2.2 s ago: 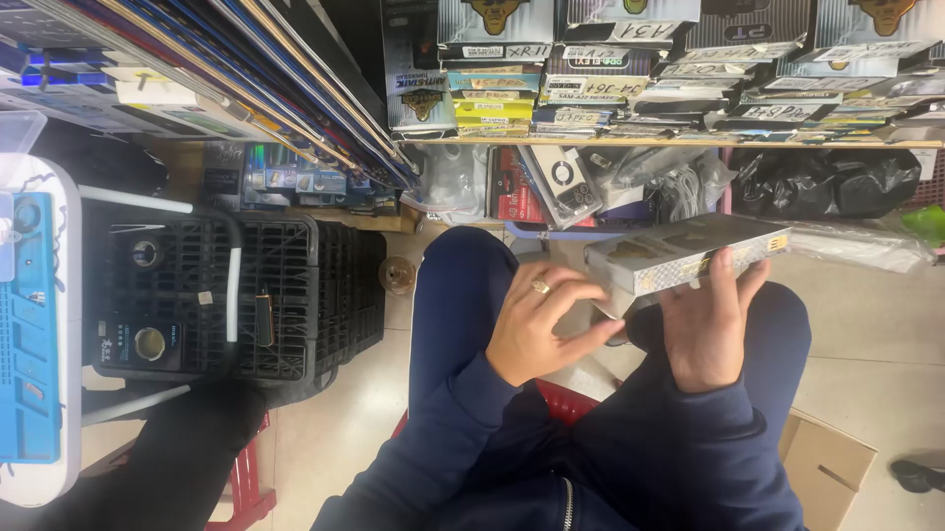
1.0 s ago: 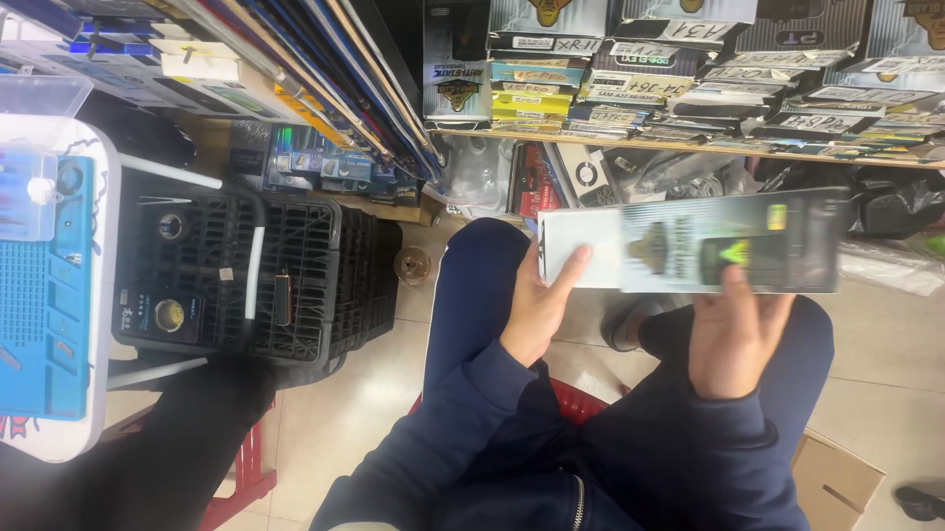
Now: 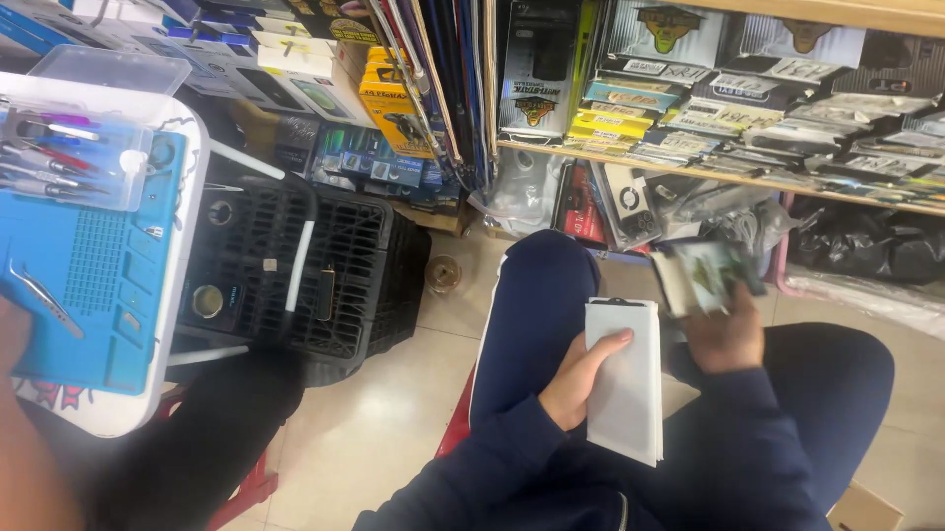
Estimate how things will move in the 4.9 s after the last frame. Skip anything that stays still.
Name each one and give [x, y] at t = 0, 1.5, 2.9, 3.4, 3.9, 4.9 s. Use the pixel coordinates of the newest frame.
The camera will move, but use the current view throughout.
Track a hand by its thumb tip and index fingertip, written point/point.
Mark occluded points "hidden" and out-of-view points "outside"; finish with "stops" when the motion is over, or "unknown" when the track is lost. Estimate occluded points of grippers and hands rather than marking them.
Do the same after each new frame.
stack of white sleeves: [623, 379] [646, 357] [622, 366] [625, 366] [621, 372] [628, 385]
white protector sleeve: hidden [693, 373] [627, 369] [631, 368] [626, 375] [659, 373]
left hand: [641, 330]/[636, 329] [654, 329]/[650, 317] [648, 336]/[615, 299] [649, 336]/[620, 302] [634, 340]/[621, 313] [639, 364]/[633, 308]
right hand: [705, 296]/[724, 284] [767, 345]/[770, 346] unknown

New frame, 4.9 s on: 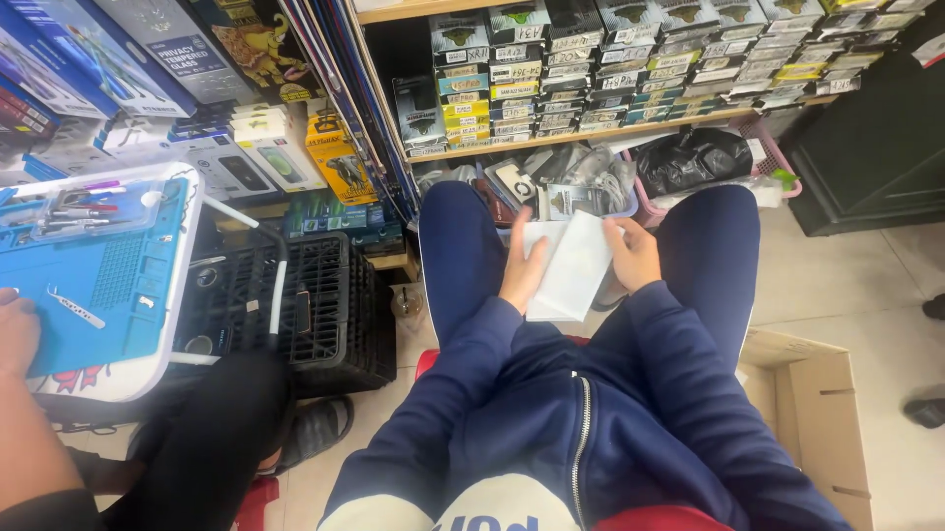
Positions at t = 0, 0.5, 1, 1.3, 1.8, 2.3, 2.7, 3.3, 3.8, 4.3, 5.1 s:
stack of white sleeves: [549, 268] [552, 297] [551, 299] [551, 302] [553, 300] [551, 294] stops
black screen protector with gold logo: hidden hidden hidden [607, 231] [612, 216] [657, 210] [609, 228] [595, 218] stops
left hand: [545, 241]/[528, 210] [585, 251]/[583, 253] [590, 255]/[587, 255] [587, 258]/[584, 259] [583, 250]/[582, 252] [570, 239]/[565, 243] [571, 243]/[571, 246] [557, 241]/[559, 249] [565, 237]/[569, 244] [562, 240]/[566, 243] [560, 239]/[561, 240]
right hand: [610, 222]/[604, 226] [599, 224]/[598, 238] [601, 225]/[601, 235] [631, 213]/[625, 221] [625, 212]/[616, 230] [701, 199]/[670, 213] [636, 206]/[648, 204] [574, 239]/[560, 226] [611, 212]/[630, 184] [618, 213]/[631, 184] [566, 242]/[548, 230]

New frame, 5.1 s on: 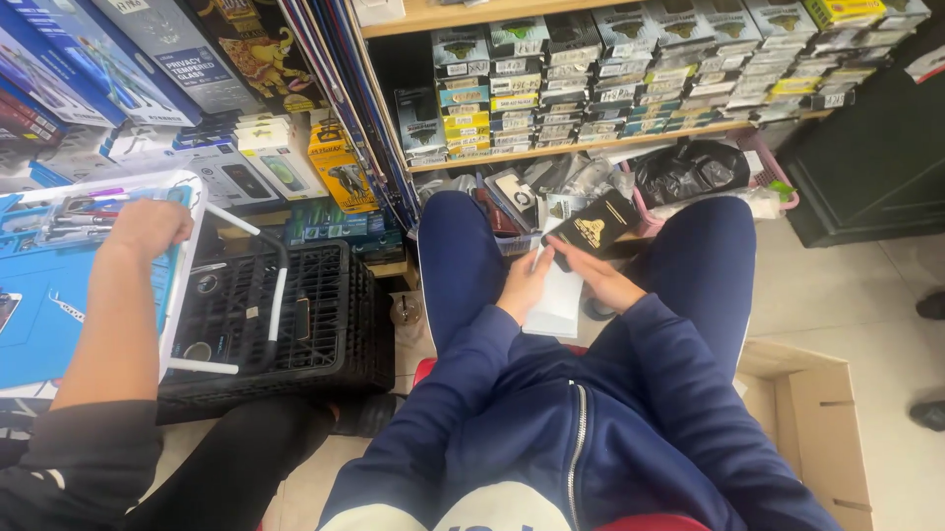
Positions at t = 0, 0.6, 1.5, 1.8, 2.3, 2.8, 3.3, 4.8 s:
right hand: [562, 249]/[545, 238] [575, 238]/[543, 238] [633, 219]/[623, 201] [581, 239]/[569, 225] [626, 219]/[638, 199] [623, 220]/[626, 198] [578, 244]/[562, 234] [624, 224]/[627, 201]

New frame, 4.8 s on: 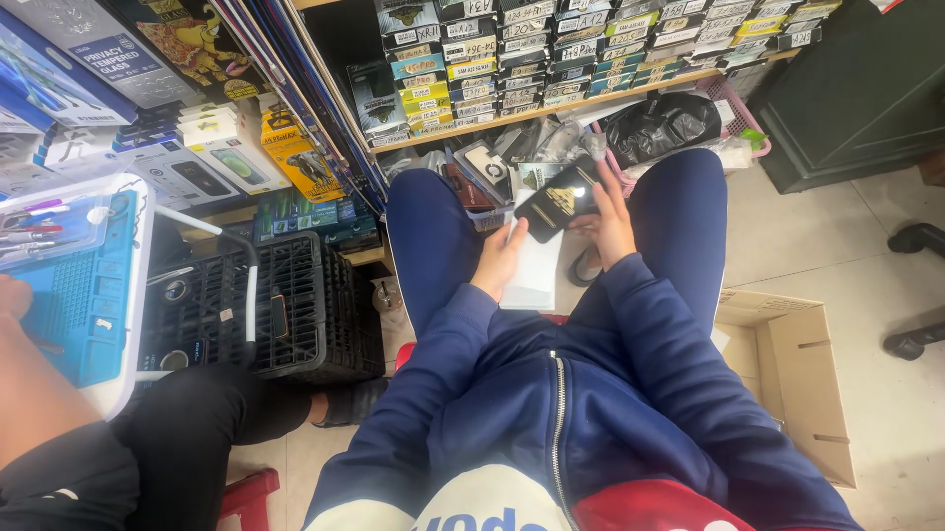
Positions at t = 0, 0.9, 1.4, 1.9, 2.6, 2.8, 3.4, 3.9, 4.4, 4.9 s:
black screen protector with gold logo: [560, 199] [560, 197] [554, 195] [555, 193] [556, 192] [564, 200] [571, 199] [560, 208] [602, 174] [572, 195]
left hand: [528, 216]/[531, 221] [529, 216]/[533, 221] [519, 217]/[521, 221] [524, 212]/[525, 216] [524, 212]/[523, 214] [533, 217]/[532, 218] [542, 220]/[540, 223] [537, 213]/[536, 220] [556, 223]/[549, 225] [551, 219]/[547, 223]
right hand: [596, 186]/[599, 162] [541, 217]/[532, 195] [558, 203]/[552, 184] [594, 186]/[595, 164] [587, 185]/[582, 164] [572, 191]/[571, 169] [599, 186]/[608, 184] [563, 195]/[562, 195] [613, 174]/[612, 172] [575, 185]/[574, 178]

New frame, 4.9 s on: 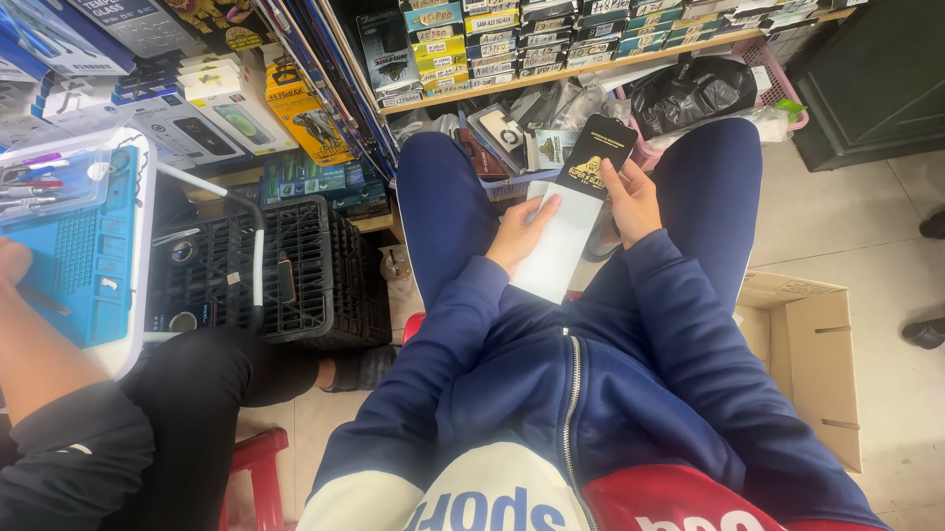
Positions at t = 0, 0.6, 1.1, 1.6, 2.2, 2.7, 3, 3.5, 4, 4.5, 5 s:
white protector sleeve: [557, 243] [558, 245] [556, 244] [556, 243] [554, 242] [554, 241] [554, 241] [552, 239] [549, 238] [548, 236] [565, 211]
black screen protector with gold logo: [592, 168] [592, 177] [587, 182] [581, 183] [577, 181] [573, 178] [571, 178] [564, 177] [556, 179] hidden hidden
left hand: [570, 194]/[564, 198] [572, 198]/[568, 201] [569, 195]/[563, 199] [566, 194]/[561, 198] [565, 193]/[560, 197] [562, 191]/[559, 196] [561, 191]/[557, 195] [557, 188]/[553, 193] stops
right hand: [597, 158]/[596, 150] [625, 153]/[632, 133] [623, 154]/[627, 139] [618, 158]/[613, 146] [609, 162]/[602, 155] [601, 166]/[593, 160] [598, 167]/[588, 163] [588, 173]/[580, 168] [580, 180]/[571, 177] [573, 186]/[565, 189] [601, 168]/[597, 173]

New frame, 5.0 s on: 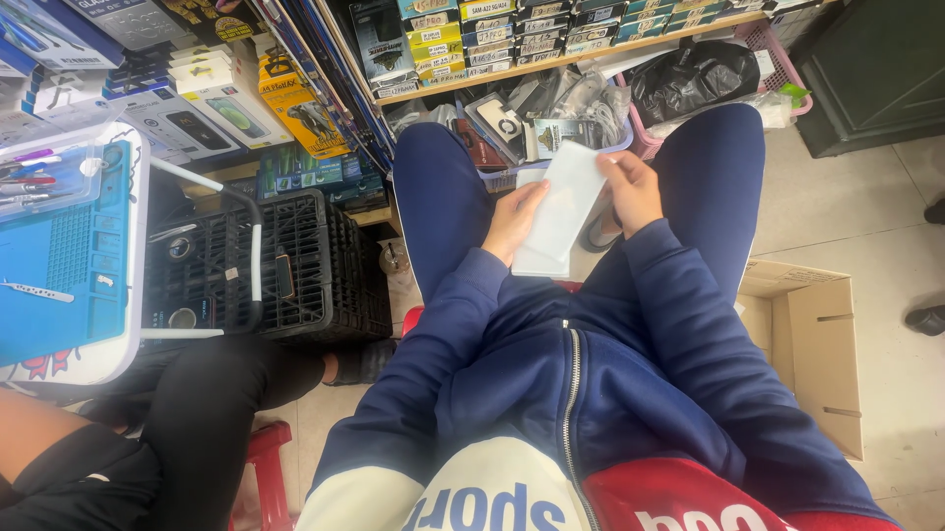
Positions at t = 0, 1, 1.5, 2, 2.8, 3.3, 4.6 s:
white protector sleeve: [564, 202] [811, 314] [754, 408] hidden hidden hidden hidden
left hand: [552, 178]/[553, 182] [531, 182]/[558, 196] [532, 185]/[557, 196] [529, 201]/[542, 176] [565, 191]/[556, 180] [576, 202]/[574, 201] [576, 200]/[573, 210]
right hand: [600, 158]/[596, 163] [878, 330]/[867, 349] [787, 414]/[788, 418] [800, 162]/[793, 161] [607, 170]/[605, 162] [598, 170]/[597, 177] [612, 158]/[608, 169]

